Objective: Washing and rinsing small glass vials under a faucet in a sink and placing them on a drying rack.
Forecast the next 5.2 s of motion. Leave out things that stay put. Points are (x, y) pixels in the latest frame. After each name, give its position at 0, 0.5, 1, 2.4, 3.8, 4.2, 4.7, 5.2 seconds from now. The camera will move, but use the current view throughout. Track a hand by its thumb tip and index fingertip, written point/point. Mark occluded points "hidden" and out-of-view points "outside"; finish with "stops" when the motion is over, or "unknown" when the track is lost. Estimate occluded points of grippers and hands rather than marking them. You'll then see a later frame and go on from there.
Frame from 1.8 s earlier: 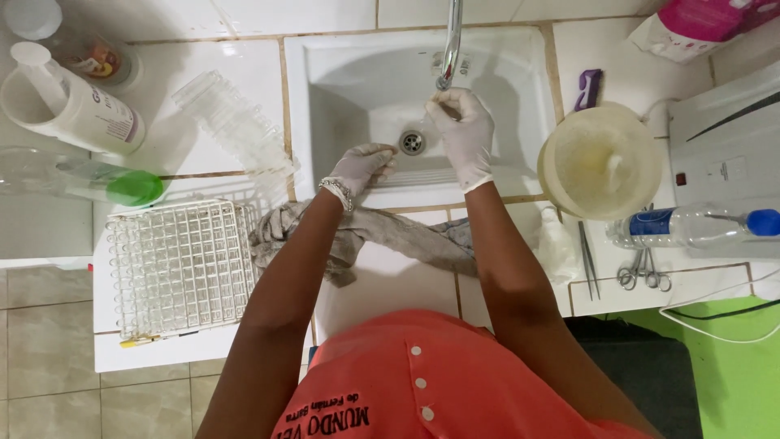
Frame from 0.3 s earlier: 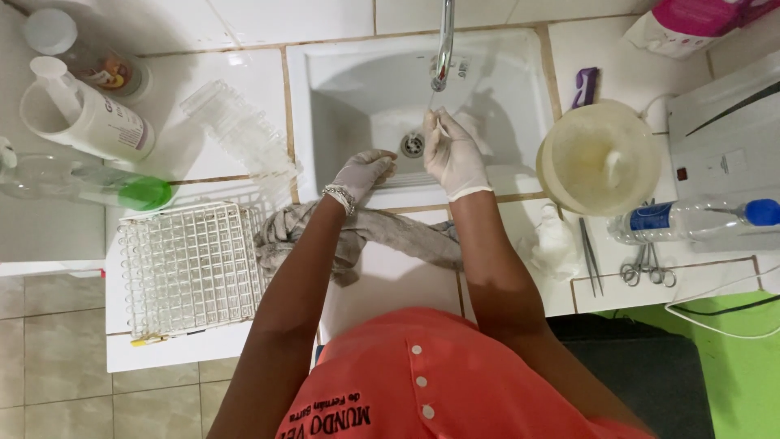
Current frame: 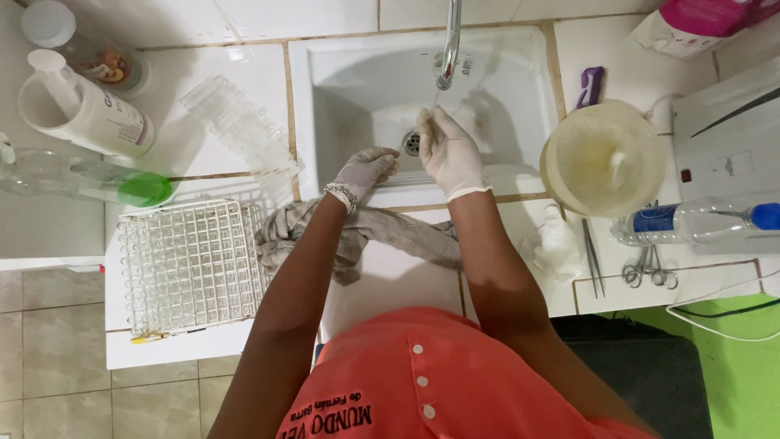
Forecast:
small clear glass vial: (427, 121) (421, 112) (418, 114) (427, 115) (414, 107) (400, 114) (391, 50) (391, 52)
left hand: (394, 158)/(398, 154) (394, 158)/(398, 153) (391, 157)/(399, 155) (393, 157)/(399, 153) (407, 153)/(403, 131) (407, 103)/(406, 92) (397, 55)/(398, 37) (402, 62)/(405, 44)
right hand: (436, 109)/(431, 112) (424, 104)/(433, 93) (431, 98)/(450, 75) (434, 109)/(430, 107) (433, 94)/(443, 87) (413, 106)/(404, 112) (426, 128)/(412, 133) (422, 131)/(411, 135)

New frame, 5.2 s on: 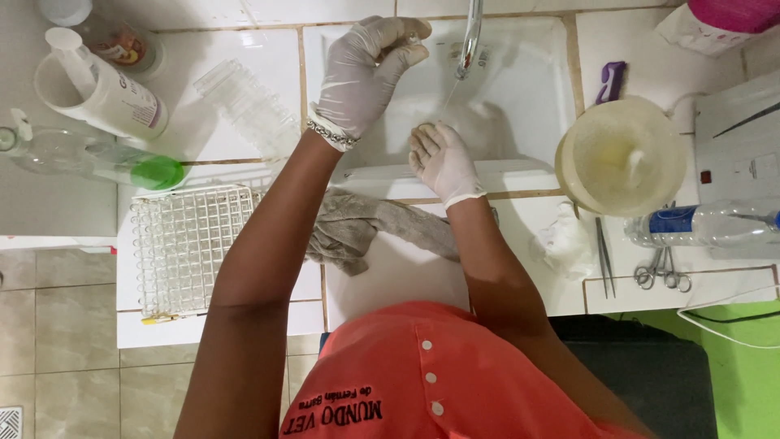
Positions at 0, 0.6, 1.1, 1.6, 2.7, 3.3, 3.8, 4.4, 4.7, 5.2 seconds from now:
small clear glass vial: (412, 40) (390, 147) (130, 181) (161, 292) (213, 299) hidden hidden hidden hidden hidden
left hand: (423, 51)/(427, 32) (388, 153)/(390, 143) (149, 184)/(128, 167) (172, 295)/(161, 282) (213, 303)/(213, 299) (207, 249)/(206, 239) (218, 106)/(208, 97) (217, 102)/(224, 108) (210, 103)/(212, 107) (215, 98)/(217, 103)
right hand: (437, 123)/(425, 127) (426, 126)/(418, 128) (423, 130)/(414, 131) (416, 137)/(408, 135) (409, 147)/(400, 139) (369, 126)/(367, 125) (248, 46)/(247, 47) (224, 64)/(237, 70) (221, 69)/(231, 72) (229, 71)/(235, 68)

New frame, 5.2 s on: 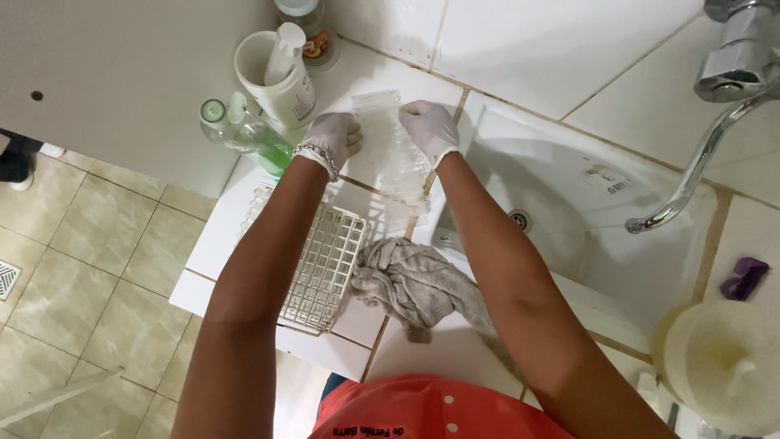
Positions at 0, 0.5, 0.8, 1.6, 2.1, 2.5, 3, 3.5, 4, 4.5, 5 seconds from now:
small clear glass vial: (384, 117) (416, 137) (518, 229) (566, 243) (576, 244) (567, 245) (580, 245) (580, 234) (590, 234) (591, 230) (567, 233)
left hand: (356, 120)/(352, 121) (403, 155)/(400, 130) (507, 236)/(511, 226) (516, 246)/(518, 243) (513, 246)/(514, 243) (515, 247)/(517, 243) (516, 247)/(516, 242) (532, 248)/(530, 238) (604, 243)/(605, 232) (599, 229)/(608, 223) (559, 233)/(564, 225)
right hand: (396, 116)/(398, 112) (423, 130)/(433, 119) (525, 223)/(536, 216) (568, 238)/(579, 232) (580, 235)/(592, 231) (572, 238)/(584, 233) (585, 237)/(596, 232) (598, 225)/(608, 222) (596, 238)/(586, 237) (579, 243)/(558, 239) (595, 231)/(593, 239)

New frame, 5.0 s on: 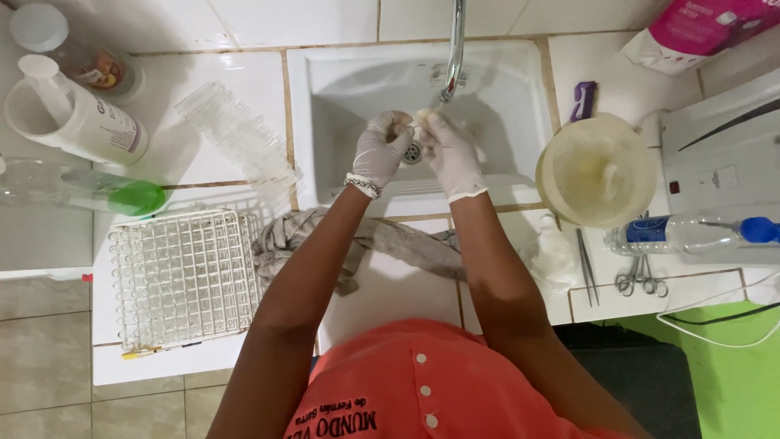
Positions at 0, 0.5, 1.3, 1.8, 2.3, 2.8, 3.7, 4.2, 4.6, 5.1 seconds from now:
small clear glass vial: (412, 126) (426, 118) (427, 121) (423, 117) (423, 100) (406, 120) (423, 132) stops
left hand: (409, 130)/(411, 121) (406, 145)/(407, 138) (425, 128)/(424, 122) (421, 121)/(423, 108) (415, 99)/(429, 89) (395, 125)/(399, 115) (402, 154)/(394, 140) (379, 177)/(371, 162) (359, 182)/(355, 168) (374, 182)/(371, 170)
right hand: (426, 110)/(431, 119) (430, 109)/(440, 103) (433, 108)/(441, 100) (414, 146)/(422, 127) (414, 154)/(414, 134) (419, 120)/(421, 118) (429, 117)/(434, 112) (416, 120)/(423, 113) stops

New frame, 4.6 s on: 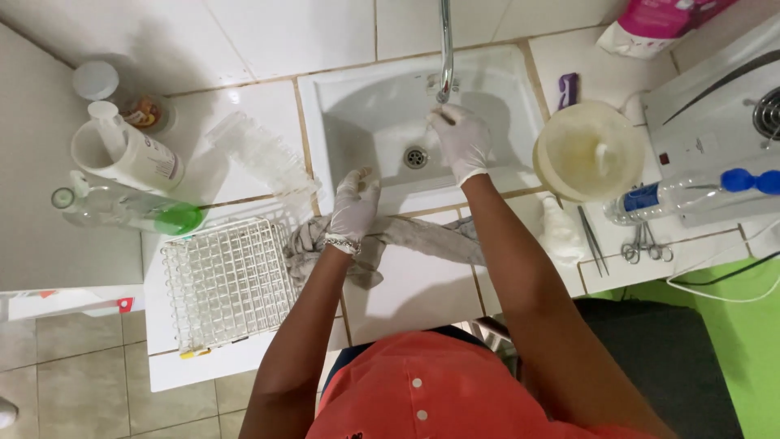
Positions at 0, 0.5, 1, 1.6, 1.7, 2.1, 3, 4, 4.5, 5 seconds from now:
small clear glass vial: (429, 126) (427, 124) (429, 118) (387, 85) (379, 83) (323, 158) (215, 304) hidden hidden hidden
left hand: (375, 180)/(370, 169) (389, 178)/(385, 169) (428, 126)/(420, 118) (390, 85)/(390, 73) (382, 85)/(383, 70) (380, 154)/(379, 157) (223, 304)/(211, 294) (235, 243)/(224, 221) (231, 162)/(240, 167) (258, 147)/(263, 145)
right hand: (425, 113)/(432, 108) (422, 113)/(427, 109) (439, 99)/(433, 107) (410, 138)/(398, 142) (403, 145)/(393, 145) (399, 144)/(397, 144) (351, 174)/(350, 171) (326, 146)/(319, 142) (274, 129)/(268, 127) (277, 130)/(282, 123)

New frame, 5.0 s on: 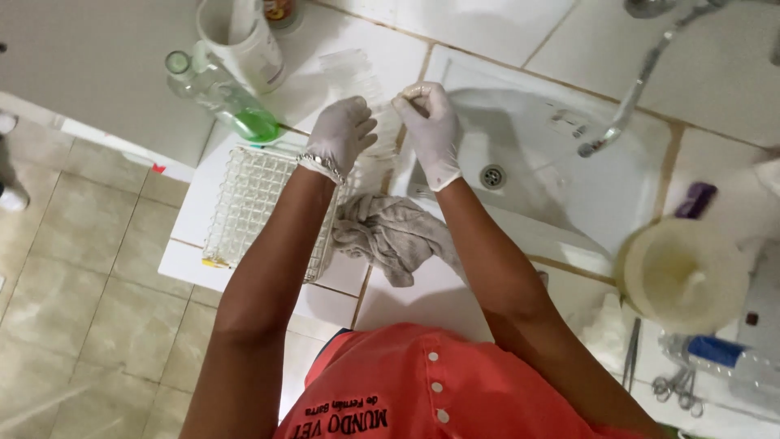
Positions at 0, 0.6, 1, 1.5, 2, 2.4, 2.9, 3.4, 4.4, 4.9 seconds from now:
small clear glass vial: (386, 107) (539, 169) (540, 169) (534, 172) (549, 162) (555, 156) (561, 149) (540, 155) (545, 167) (547, 158)
left hand: (363, 104)/(367, 102) (466, 203)/(462, 179) (468, 205)/(464, 180) (493, 188)/(492, 169) (556, 162)/(554, 152) (565, 165)/(566, 161) (571, 158)/(571, 148) (499, 163)/(500, 160) (479, 186)/(474, 185) (480, 187)/(477, 185)
right hand: (398, 101)/(406, 96) (547, 157)/(565, 155) (545, 159)/(564, 156) (544, 157)/(572, 149) (556, 171)/(560, 169) (546, 179)/(551, 170) (564, 165)/(545, 163) (552, 152)/(556, 153) (543, 163)/(550, 161) (547, 155)/(554, 152)

